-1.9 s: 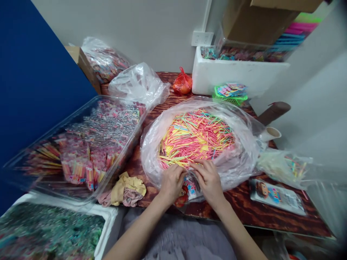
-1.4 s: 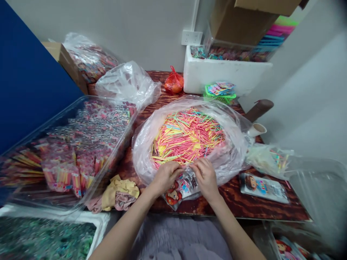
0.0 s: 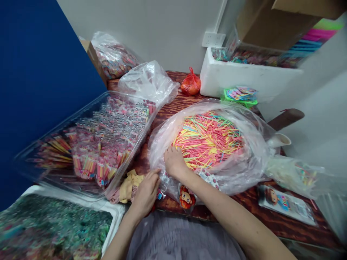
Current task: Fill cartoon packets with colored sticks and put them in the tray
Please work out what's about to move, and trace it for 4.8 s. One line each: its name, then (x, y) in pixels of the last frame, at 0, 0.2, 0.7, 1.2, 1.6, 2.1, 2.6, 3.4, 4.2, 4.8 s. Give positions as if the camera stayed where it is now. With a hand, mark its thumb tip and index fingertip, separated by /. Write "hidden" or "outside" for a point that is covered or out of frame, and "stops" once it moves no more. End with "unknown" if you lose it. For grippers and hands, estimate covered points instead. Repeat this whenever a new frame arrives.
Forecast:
clear cartoon girl packet: (163, 184) (163, 185) (163, 185) (163, 184) (163, 185) (160, 189) (161, 184) (161, 182) (170, 179) (165, 162)
small bunch of colored sticks: hidden hidden hidden hidden hidden hidden (179, 152) hidden (208, 150) (234, 159)
left hand: (160, 179)/(159, 186) (160, 180)/(160, 186) (161, 177)/(161, 185) (161, 177)/(161, 183) (161, 177)/(160, 184) (160, 179)/(160, 186) (158, 176)/(158, 183) (160, 172)/(161, 172) (170, 164)/(168, 164) (166, 150)/(163, 154)
right hand: (167, 160)/(166, 155) (167, 157)/(166, 155) (182, 146)/(180, 149) (202, 158)/(198, 156) (192, 161)/(187, 154) (176, 167)/(172, 163) (179, 158)/(174, 156) unknown

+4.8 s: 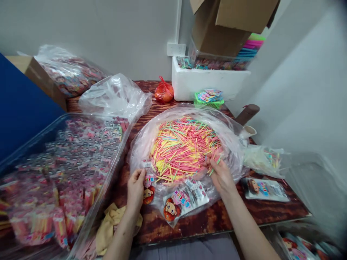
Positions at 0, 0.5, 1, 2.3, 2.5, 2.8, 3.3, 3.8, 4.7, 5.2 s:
clear cartoon girl packet: (149, 185) (151, 188) (172, 199) (175, 198) (174, 199) (172, 200) (168, 216) (149, 223) (141, 185) (141, 178)
small bunch of colored sticks: (215, 163) (210, 174) (211, 177) (200, 161) (191, 159) (182, 174) (174, 190) hidden hidden hidden
left hand: (147, 170)/(146, 175) (146, 173)/(145, 176) (167, 180)/(167, 179) (174, 184)/(179, 182) (174, 184)/(178, 181) (171, 185)/(174, 181) (172, 196)/(170, 183) (152, 195)/(158, 188) (139, 175)/(141, 177) (139, 170)/(136, 166)
right hand: (209, 161)/(209, 160) (206, 174)/(203, 175) (203, 175)/(199, 176) (199, 155)/(197, 156) (190, 151)/(189, 152) (180, 168)/(174, 167) (183, 190)/(174, 171) (163, 200)/(151, 199) (189, 170)/(186, 167) (193, 165)/(190, 165)

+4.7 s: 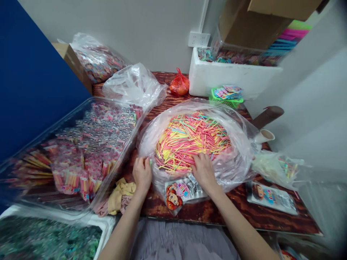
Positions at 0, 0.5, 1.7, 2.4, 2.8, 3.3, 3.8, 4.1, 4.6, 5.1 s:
clear cartoon girl packet: (147, 166) (148, 161) (146, 175) stops
clear cartoon girl packet: hidden hidden (187, 184) (179, 183) (172, 177) (167, 183) (160, 188) (160, 192) (171, 193) (170, 194)
small bunch of pink sticks: hidden hidden (207, 172) (202, 173) (203, 172) (201, 172) (198, 173) (200, 175) (201, 165) (186, 169)
left hand: (147, 159)/(149, 160) (147, 154)/(145, 150) (189, 177)/(190, 169) (177, 176)/(179, 173) (169, 169)/(172, 163) (169, 167)/(168, 173) (162, 168)/(161, 176) (163, 174)/(161, 175) (174, 179)/(176, 185) (173, 180)/(175, 185)
right hand: (193, 163)/(191, 159) (198, 159)/(194, 158) (203, 172)/(200, 172) (199, 174)/(194, 171) (199, 172)/(194, 169) (196, 172)/(192, 169) (194, 173)/(189, 171) (195, 174)/(190, 173) (201, 158)/(200, 158) (185, 163)/(184, 163)

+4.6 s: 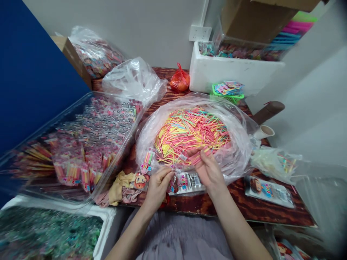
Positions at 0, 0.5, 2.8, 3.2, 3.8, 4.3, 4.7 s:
clear cartoon girl packet: (170, 186) (169, 187) (144, 165) stops
clear cartoon girl packet: hidden hidden (177, 176) (179, 175) (175, 179) (166, 180) (169, 181)
small bunch of pink sticks: (200, 158) (185, 161) hidden hidden hidden hidden hidden
right hand: (200, 151)/(199, 151) (184, 155)/(183, 156) (194, 158)/(193, 160) (193, 161)/(194, 164) (185, 161)/(183, 168) (181, 137)/(180, 138) (186, 129)/(185, 127)

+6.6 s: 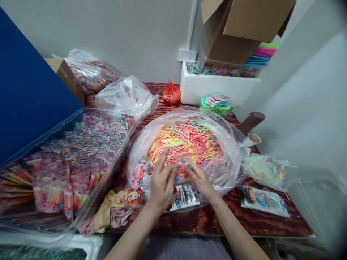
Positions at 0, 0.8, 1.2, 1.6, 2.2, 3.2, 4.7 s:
clear cartoon girl packet: (178, 177) (157, 186) (153, 197) (155, 198) (156, 198) (159, 202) (136, 177)
small bunch of colored sticks: (189, 166) (195, 177) (188, 179) (184, 180) (182, 180) (173, 175) hidden
left hand: (174, 170)/(179, 167) (159, 179)/(160, 179) (153, 184)/(153, 184) (154, 186)/(157, 185) (157, 190)/(160, 189) (160, 191)/(163, 189) (136, 173)/(131, 165)
right hand: (186, 170)/(185, 173) (193, 178)/(189, 179) (185, 180)/(181, 181) (180, 181)/(176, 182) (178, 182)/(174, 182) (171, 169)/(169, 172) (179, 142)/(179, 142)

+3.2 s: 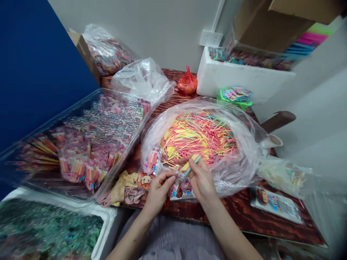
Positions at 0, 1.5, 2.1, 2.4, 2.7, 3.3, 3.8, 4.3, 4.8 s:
clear cartoon girl packet: (173, 188) (152, 162) (150, 172) stops
clear cartoon girl packet: (185, 190) (185, 190) (185, 190) (185, 190) (185, 190) (185, 190) (185, 190) (185, 190) (195, 188)
small bunch of colored sticks: hidden hidden (197, 132) (194, 140) (194, 144) (206, 148) (195, 175) (190, 136) (198, 134)
left hand: (174, 177)/(177, 177) (151, 158)/(146, 149) (167, 157)/(166, 147) (185, 143)/(179, 133) (193, 133)/(196, 132) (196, 148)/(194, 135) (195, 188)/(199, 171) (190, 186)/(193, 180) (187, 181)/(188, 180)
right hand: (189, 159)/(185, 161) (194, 133)/(193, 133) (197, 133)/(195, 136) (193, 143)/(195, 148) (189, 150)/(195, 152) (202, 151)/(199, 153) (191, 176)/(188, 178) (190, 139)/(187, 141) (194, 137)/(194, 139)

